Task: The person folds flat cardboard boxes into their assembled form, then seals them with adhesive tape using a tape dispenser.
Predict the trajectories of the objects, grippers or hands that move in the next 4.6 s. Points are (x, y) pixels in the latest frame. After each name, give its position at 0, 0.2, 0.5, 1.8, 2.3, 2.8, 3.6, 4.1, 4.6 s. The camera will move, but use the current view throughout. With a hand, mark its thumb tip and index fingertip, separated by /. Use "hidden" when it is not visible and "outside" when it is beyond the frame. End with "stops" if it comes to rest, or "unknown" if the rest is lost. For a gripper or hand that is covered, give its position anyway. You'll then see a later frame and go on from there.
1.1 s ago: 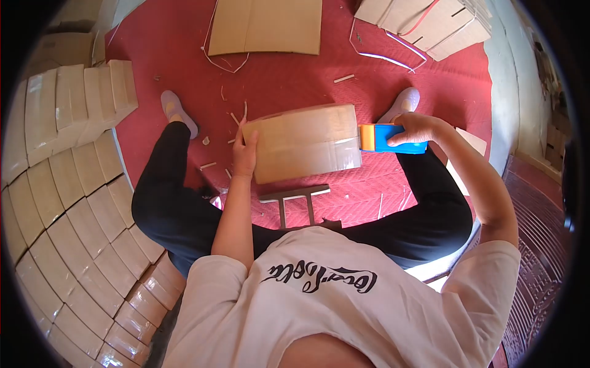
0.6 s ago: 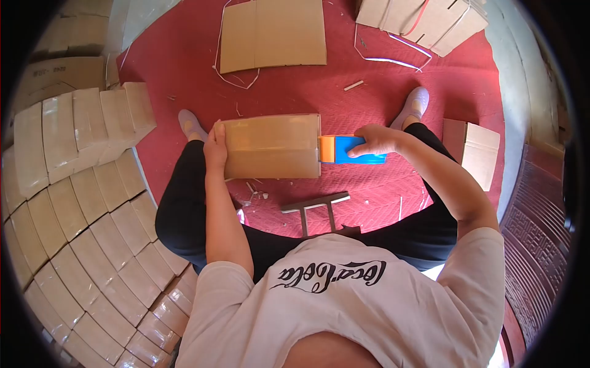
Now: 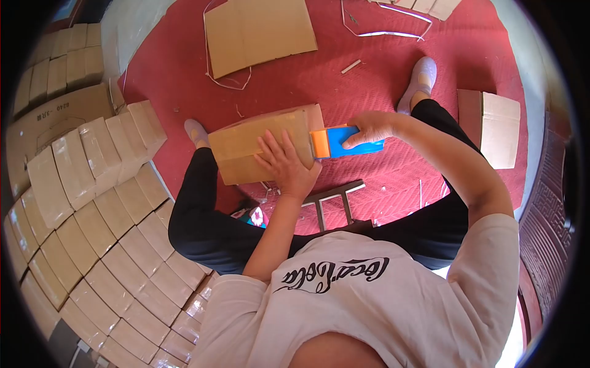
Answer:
assembled cardboard box: (265, 144) (275, 138) (283, 132) (262, 142) (262, 136) (249, 152) (156, 212) (29, 277) (28, 229)
blue and orange tape dispenser: (345, 142) (348, 142) (382, 129) (375, 110) stops
left hand: (320, 158)/(281, 130) (317, 157)/(284, 127) (316, 157)/(285, 126) (315, 151)/(285, 126) (315, 150)/(283, 126) (296, 160)/(255, 138) (170, 214)/(142, 190) (36, 279)/(44, 299) (33, 233)/(36, 249)
right hand: (344, 150)/(350, 138) (352, 147)/(356, 136) (383, 133)/(390, 124) (318, 109)/(323, 109) (326, 110)/(330, 115) (333, 102)/(339, 103) (249, 141)/(251, 113) (195, 229)/(168, 203) (295, 182)/(294, 162)

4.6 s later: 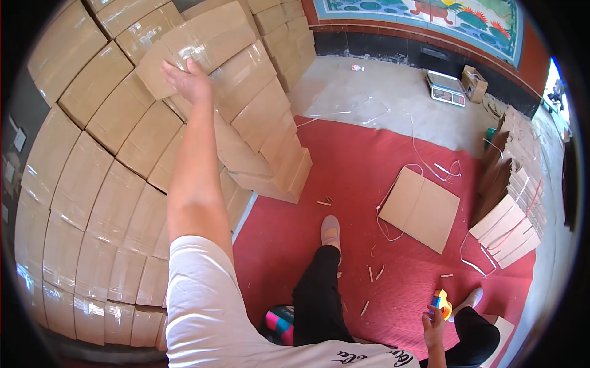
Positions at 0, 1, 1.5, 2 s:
assembled cardboard box: (198, 48) (263, 56) stops
flat folded cardboard box: (419, 208) (419, 208) (420, 208) (432, 205)
left hand: (193, 58)/(164, 62) (335, 204)/(321, 179) (381, 263)/(381, 241) (386, 264)/(391, 247)
right hand: (423, 318)/(429, 308) (423, 264)/(430, 256) (419, 241)/(426, 223) (447, 224)/(448, 220)

